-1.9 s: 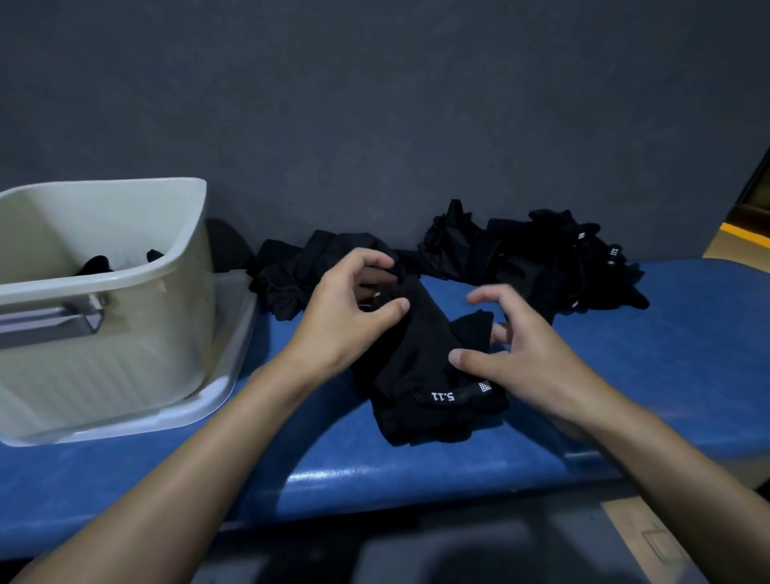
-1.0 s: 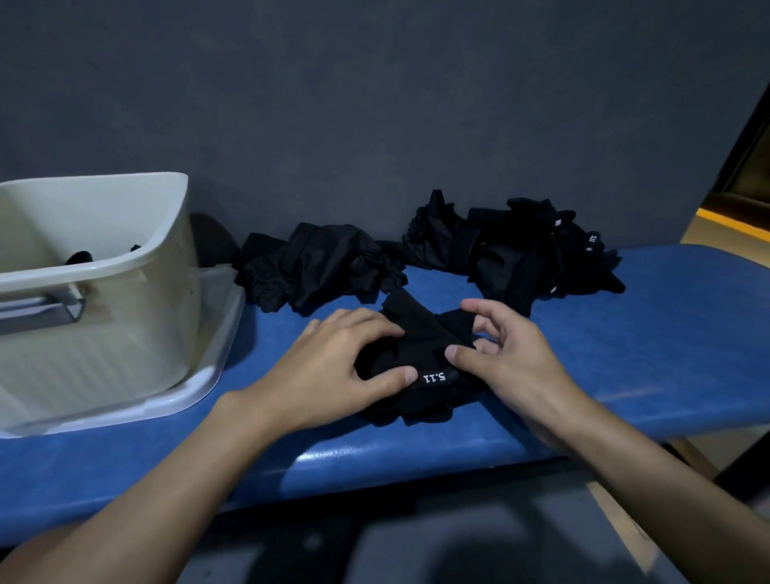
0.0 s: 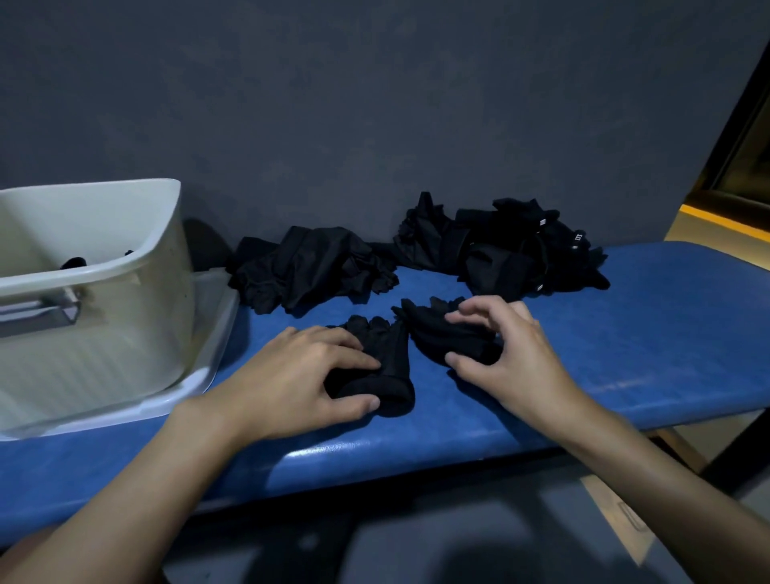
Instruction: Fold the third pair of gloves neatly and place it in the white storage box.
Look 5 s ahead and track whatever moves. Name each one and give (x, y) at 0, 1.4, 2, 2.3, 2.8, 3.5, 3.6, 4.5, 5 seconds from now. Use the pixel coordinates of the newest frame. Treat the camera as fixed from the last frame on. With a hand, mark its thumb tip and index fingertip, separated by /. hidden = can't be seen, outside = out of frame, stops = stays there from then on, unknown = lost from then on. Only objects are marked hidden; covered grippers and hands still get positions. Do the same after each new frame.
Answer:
black fingerless glove: (448, 332) (434, 352) (441, 356) stops
black fingerless glove: (375, 365) (356, 370) (345, 379) stops
black fingerless glove: (313, 265) (313, 265) (313, 265) (316, 255) (331, 246) (329, 262) (332, 265) (321, 246) (345, 269)
left hand: (379, 399)/(383, 360) (362, 353)/(373, 334) (301, 282)/(303, 262) (293, 271)/(294, 254) (289, 234)/(273, 215) (303, 233)/(295, 205) (314, 235)/(310, 205) (288, 232)/(286, 223) (308, 281)/(322, 266)
right hand: (443, 360)/(453, 315) (427, 364)/(419, 330) (340, 245)/(338, 251) (344, 245)/(340, 243) (362, 193)/(339, 201) (376, 228)/(392, 226) (361, 229)/(368, 209) (362, 219)/(356, 204) (378, 256)/(373, 257)

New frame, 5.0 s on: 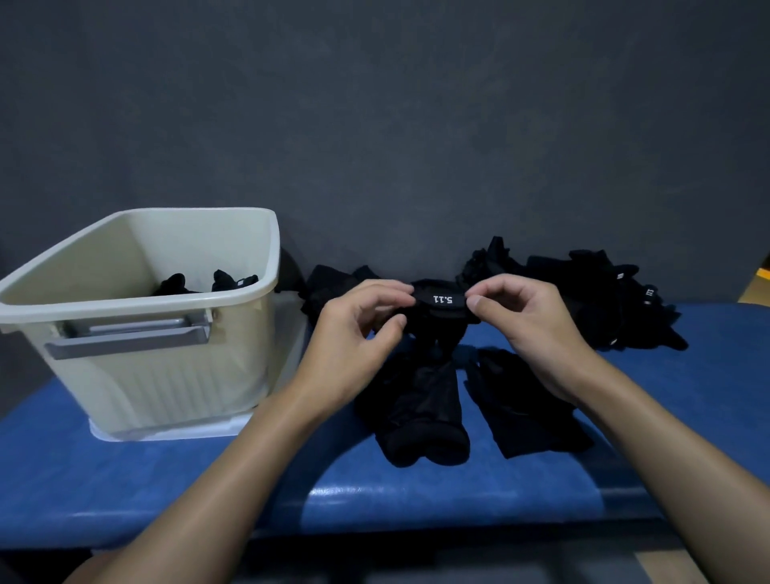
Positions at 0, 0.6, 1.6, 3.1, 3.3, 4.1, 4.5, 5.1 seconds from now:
black fingerless glove: (439, 311) (420, 348) (504, 348) (527, 385) (524, 382) (527, 378) (524, 381) (526, 384)
left hand: (398, 318)/(416, 306) (355, 358)/(390, 348) (442, 347)/(479, 335) (497, 366)/(499, 343) (496, 367)/(504, 332) (502, 369)/(504, 331) (492, 370)/(502, 340) (460, 382)/(478, 360)
right hand: (467, 300)/(464, 301) (448, 359)/(448, 348) (533, 330)/(524, 338) (553, 367)/(557, 371) (548, 366)/(555, 363) (555, 363)/(556, 335) (548, 375)/(540, 362) (539, 440)/(518, 405)

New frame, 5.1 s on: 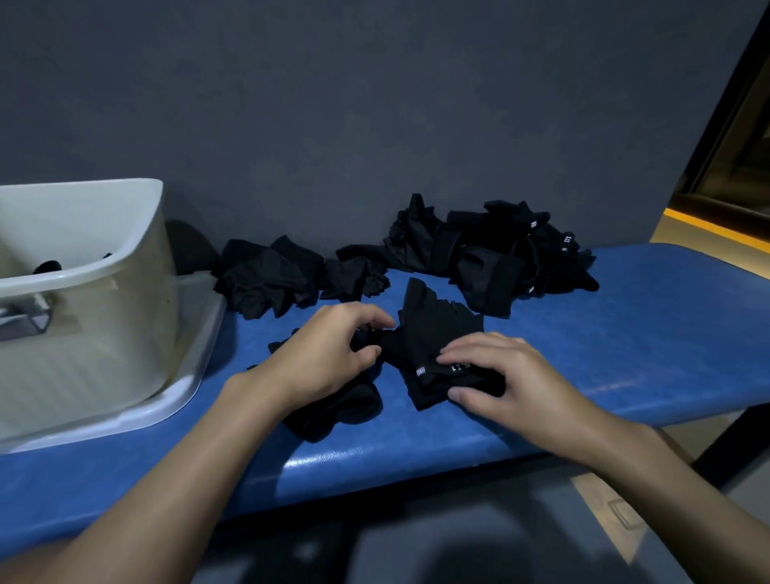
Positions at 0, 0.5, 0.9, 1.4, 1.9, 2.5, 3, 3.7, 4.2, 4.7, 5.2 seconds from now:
black fingerless glove: (431, 395) (431, 395) (431, 395) (431, 395) (431, 395) (431, 395) (431, 395) (431, 395) (431, 395) (465, 393) (466, 372)
left hand: (378, 345)/(396, 321) (382, 355)/(398, 339) (423, 339)/(421, 307) (420, 345)/(417, 301) (419, 346)/(418, 292) (422, 344)/(425, 297) (424, 330)/(433, 294) (422, 358)/(417, 314) (431, 347)/(431, 301) (430, 391)/(452, 353) (444, 390)/(450, 321)
right hand: (447, 392)/(431, 361) (452, 386)/(439, 366) (449, 366)/(437, 368) (474, 330)/(471, 319) (482, 325)/(475, 321) (452, 305)/(440, 287) (427, 367)/(438, 323) (439, 371)/(451, 321) (463, 386)/(438, 350) (462, 406)/(444, 347) (477, 371)/(463, 353)

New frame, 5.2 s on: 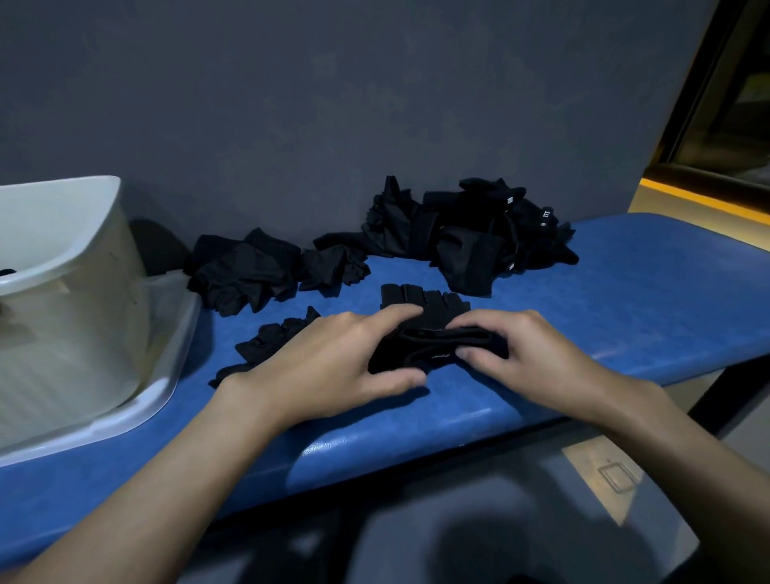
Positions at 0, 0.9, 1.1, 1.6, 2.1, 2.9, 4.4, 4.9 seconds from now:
black fingerless glove: (433, 352) (438, 343) (433, 338) (431, 332) (435, 331) (435, 333) (344, 295) outside
black fingerless glove: (430, 325) (434, 323) (431, 319) (431, 318) (434, 316) (435, 319) (376, 268) outside
left hand: (424, 373)/(427, 303) (415, 327)/(413, 290) (411, 315)/(408, 299) (418, 318)/(415, 291) (409, 321)/(405, 291) (421, 335)/(427, 289) (364, 251)/(388, 170) outside
right hand: (458, 351)/(443, 334) (458, 326)/(451, 284) (455, 309)/(452, 277) (444, 303)/(447, 284) (463, 304)/(452, 282) (435, 313)/(438, 277) (378, 262)/(348, 203) (22, 79)/outside

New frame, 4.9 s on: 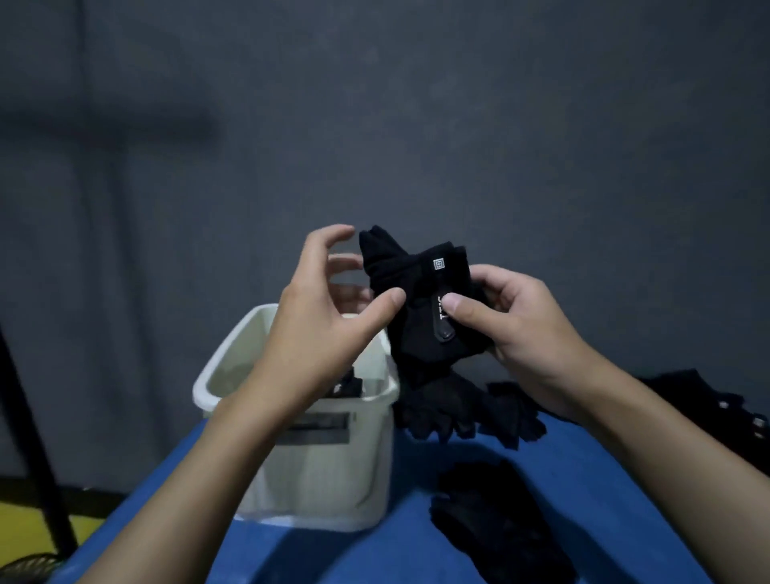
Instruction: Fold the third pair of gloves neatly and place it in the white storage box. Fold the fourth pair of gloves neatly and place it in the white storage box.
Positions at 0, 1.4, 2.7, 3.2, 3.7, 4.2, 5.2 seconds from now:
black fingerless glove: (423, 319) (275, 402) (275, 419) (278, 421) (276, 408) hidden hidden
black fingerless glove: (427, 301) (284, 398) (284, 415) (287, 416) (283, 402) (334, 383) hidden
left hand: (405, 290)/(363, 230) (244, 331)/(265, 329) (240, 355)/(260, 337) (240, 354)/(261, 335) (245, 349)/(263, 337) (356, 320)/(370, 324) (471, 524)/(465, 480)
right hand: (445, 303)/(435, 286) (281, 392)/(265, 348) (281, 425)/(259, 376) (285, 431)/(265, 386) (286, 419)/(263, 373) (361, 351)/(356, 339) (546, 580)/(546, 568)

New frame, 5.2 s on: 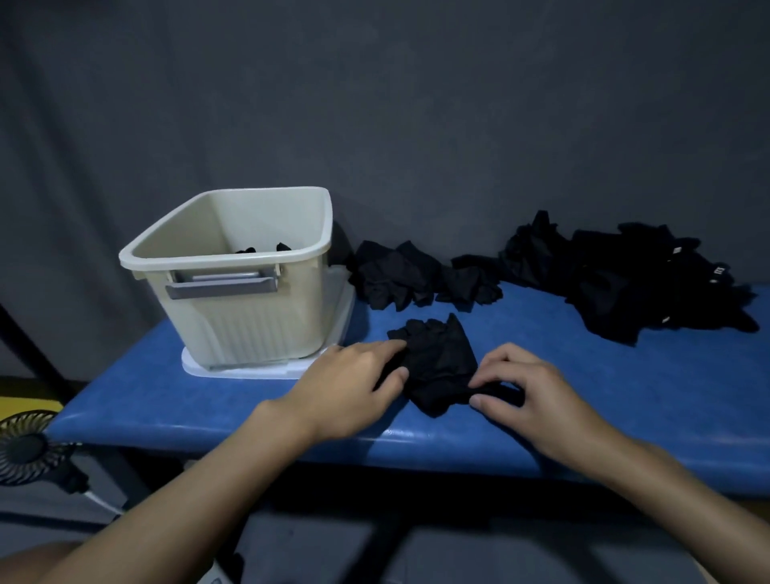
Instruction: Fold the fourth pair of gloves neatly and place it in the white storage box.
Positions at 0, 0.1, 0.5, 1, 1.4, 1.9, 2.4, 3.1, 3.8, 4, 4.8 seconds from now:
black fingerless glove: (395, 277) (395, 277) (395, 277) (395, 277) (395, 277) (395, 277) (397, 272) (460, 263) (460, 288) (459, 291) (467, 348)
left hand: (404, 366)/(407, 334) (404, 365)/(407, 342) (422, 361)/(409, 346) (435, 392)/(415, 332) (443, 390)/(425, 333) (438, 319)/(427, 295) (415, 302)/(403, 293) (447, 252)/(450, 240) (436, 246)/(435, 241) (440, 245)/(437, 238) (460, 359)/(461, 317)
right hand: (469, 403)/(466, 392) (475, 400)/(473, 397) (485, 380)/(483, 374) (458, 376)/(448, 340) (460, 383)/(449, 336) (468, 330)/(459, 309) (453, 308)/(451, 290) (469, 252)/(474, 225) (500, 253)/(491, 265) (483, 277)/(482, 263) (481, 345)/(506, 310)

